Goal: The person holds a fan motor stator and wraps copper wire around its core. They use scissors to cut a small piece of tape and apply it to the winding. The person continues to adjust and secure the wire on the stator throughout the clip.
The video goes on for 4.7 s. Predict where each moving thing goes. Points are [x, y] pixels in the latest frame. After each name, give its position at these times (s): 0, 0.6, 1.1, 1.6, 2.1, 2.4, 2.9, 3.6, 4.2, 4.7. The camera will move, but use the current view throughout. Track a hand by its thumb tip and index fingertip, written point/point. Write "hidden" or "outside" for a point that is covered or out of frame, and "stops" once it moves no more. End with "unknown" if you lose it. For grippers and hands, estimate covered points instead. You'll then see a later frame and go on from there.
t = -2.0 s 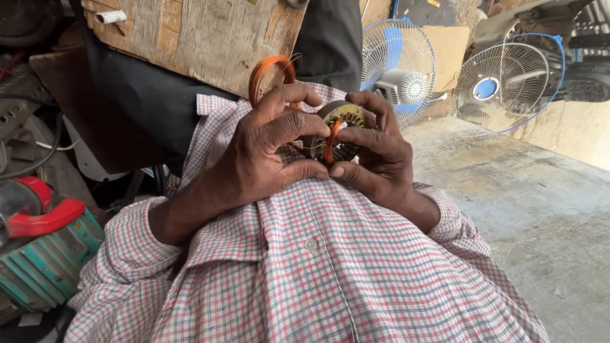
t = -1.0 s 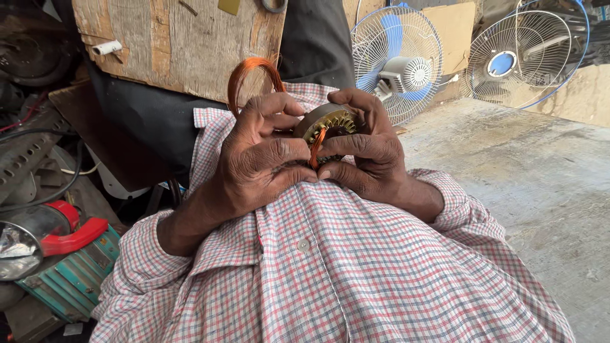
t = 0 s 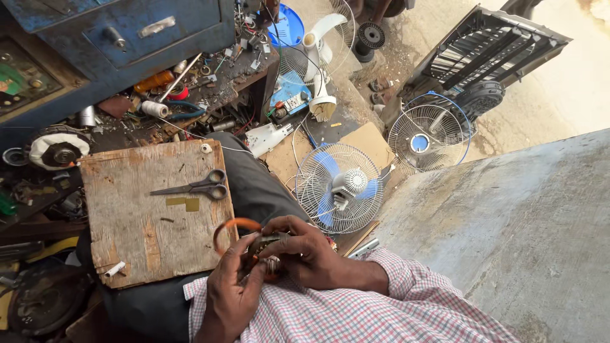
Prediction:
motor stator with copper coils: [267, 253] [249, 247] [241, 265] [258, 277] [238, 274] [251, 289] [227, 271] [268, 261] [271, 272] [263, 261]
left hand: [260, 266]/[251, 238] [236, 246]/[242, 217] [234, 258]/[240, 230] [239, 267]/[245, 245] [222, 265]/[221, 239] [238, 275]/[241, 251] [214, 260]/[217, 234] [259, 252]/[262, 230] [257, 270]/[251, 245] [251, 291]/[263, 259]
right hand: [277, 263]/[263, 255] [285, 225]/[279, 188] [279, 262]/[266, 234] [266, 229]/[267, 226] [267, 277]/[254, 277] [277, 293]/[268, 293] [269, 249]/[259, 239] [310, 207]/[297, 216] [293, 289]/[288, 281] [287, 271]/[281, 264]

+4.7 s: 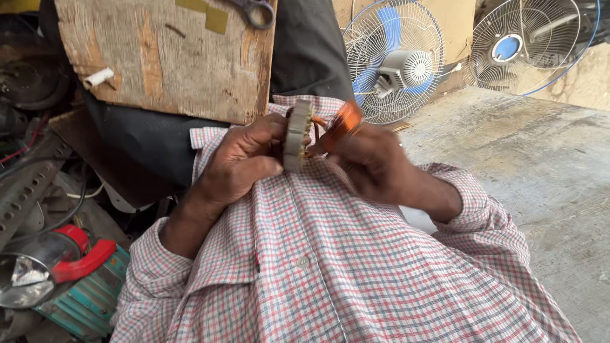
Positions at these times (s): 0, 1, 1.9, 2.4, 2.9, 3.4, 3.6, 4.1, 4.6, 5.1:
motor stator with copper coils: [299, 136] [311, 112] [305, 121] [303, 125] [300, 127] [298, 130] [298, 131] [299, 129] [298, 132] [302, 129]
left hand: [275, 165]/[301, 134] [302, 138]/[305, 124] [304, 127]/[300, 123] [287, 123]/[293, 121] [289, 130]/[287, 127] [285, 131]/[284, 127] [282, 132]/[284, 127] [293, 127]/[289, 127] [295, 136]/[286, 134] [301, 132]/[291, 127]
right hand: [326, 160]/[321, 149] [322, 132]/[326, 126] [314, 135]/[314, 126] [319, 149]/[317, 128] [312, 145]/[318, 127] [312, 149]/[315, 134] [309, 147]/[312, 131] [310, 142]/[316, 129] [308, 147]/[315, 129] [311, 142]/[319, 127]

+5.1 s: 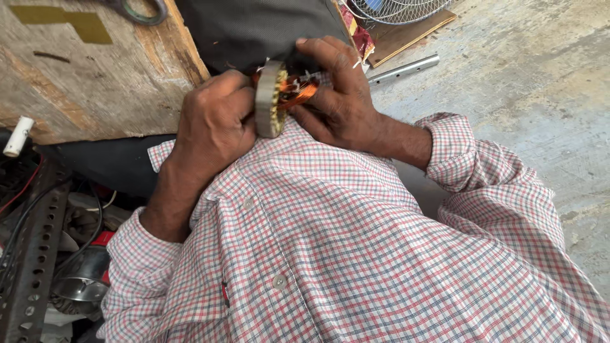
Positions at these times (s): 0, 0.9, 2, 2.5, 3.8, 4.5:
motor stator with copper coils: [272, 99] [267, 95] [266, 82] [270, 43] [269, 29] [276, 40]
left hand: [270, 103]/[256, 101] [263, 97]/[260, 98] [263, 91]/[253, 81] [251, 56]/[257, 37] [271, 51]/[267, 35] [258, 58]/[270, 22]
right hand: [288, 111]/[292, 91] [287, 114]/[281, 95] [300, 100]/[288, 91] [298, 64]/[285, 55] [289, 16]/outside [291, 27]/outside

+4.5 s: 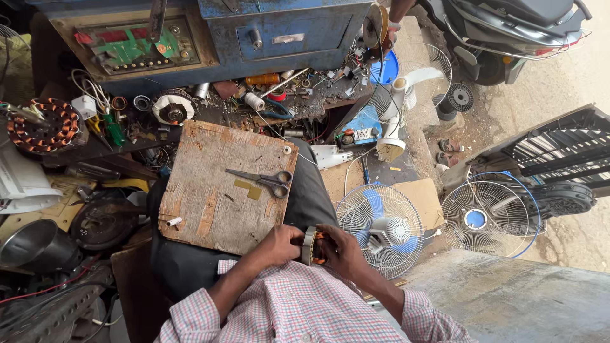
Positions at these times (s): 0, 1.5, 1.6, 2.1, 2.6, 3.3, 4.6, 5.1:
right hand: [321, 242]/[319, 225] [321, 254]/[314, 239] [321, 253]/[314, 239] [335, 259]/[321, 253] [333, 260]/[317, 254] [517, 201]/[465, 167] [319, 270]/[316, 262] [317, 269]/[323, 261]

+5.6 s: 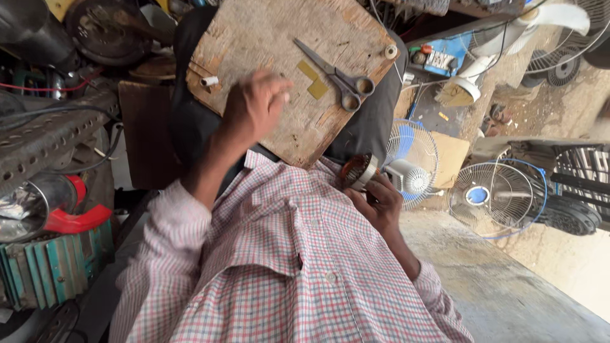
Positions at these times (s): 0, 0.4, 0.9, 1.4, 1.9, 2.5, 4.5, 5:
motor stator with copper coils: [358, 172] [355, 177] [348, 172] [333, 161] [338, 161] stops
dark-handled scissors: [339, 79] [339, 79] [339, 79] [339, 79] [335, 75] [358, 107] [388, 128] [388, 117]
small yellow-green tape square: [317, 89] [319, 89] [292, 118] stops
square plywood board: [294, 69] [294, 69] [294, 69] [294, 69] [294, 69] [294, 69] hidden [295, 55]
left hand: [286, 93]/[292, 83] [319, 94]/[322, 78] [296, 78]/[293, 66] [313, 61]/[305, 68] [303, 69]/[300, 70] [306, 68]/[303, 66] unknown
right hand: [347, 194]/[357, 185] [348, 199]/[350, 184] [344, 193]/[340, 181] [333, 185]/[332, 181] [351, 98]/[350, 80] [359, 129]/[376, 95] [382, 147]/[399, 121] [378, 146]/[393, 118]

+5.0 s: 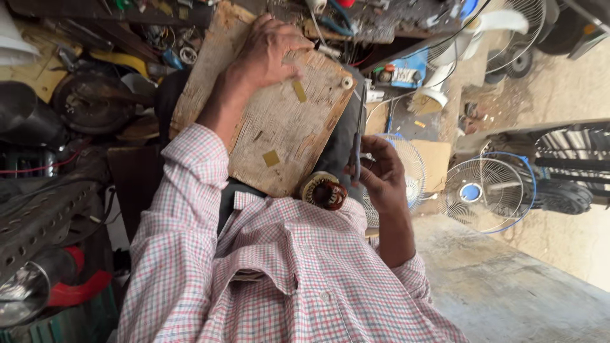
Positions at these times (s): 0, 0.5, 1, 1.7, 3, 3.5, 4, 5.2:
dark-handled scissors: [358, 143] [360, 144] [354, 164] [419, 169] [380, 191] [384, 163] [389, 128] hidden
long yellow-green tape strip: [299, 91] [299, 91] [287, 97] [252, 139] [264, 117] [265, 121] [235, 150] hidden
left hand: [314, 80]/[324, 38] [319, 100]/[301, 68] [308, 103]/[301, 97] [248, 143]/[241, 132] [256, 122]/[254, 117] [255, 125]/[252, 119] [231, 155]/[226, 146] [277, 150]/[275, 146]
right hand: [356, 170]/[365, 141] [357, 171]/[365, 145] [344, 190]/[346, 156] [408, 168]/[416, 159] [377, 181]/[378, 189] [362, 204]/[371, 194] [391, 109]/[387, 113] [372, 99]/[381, 99]

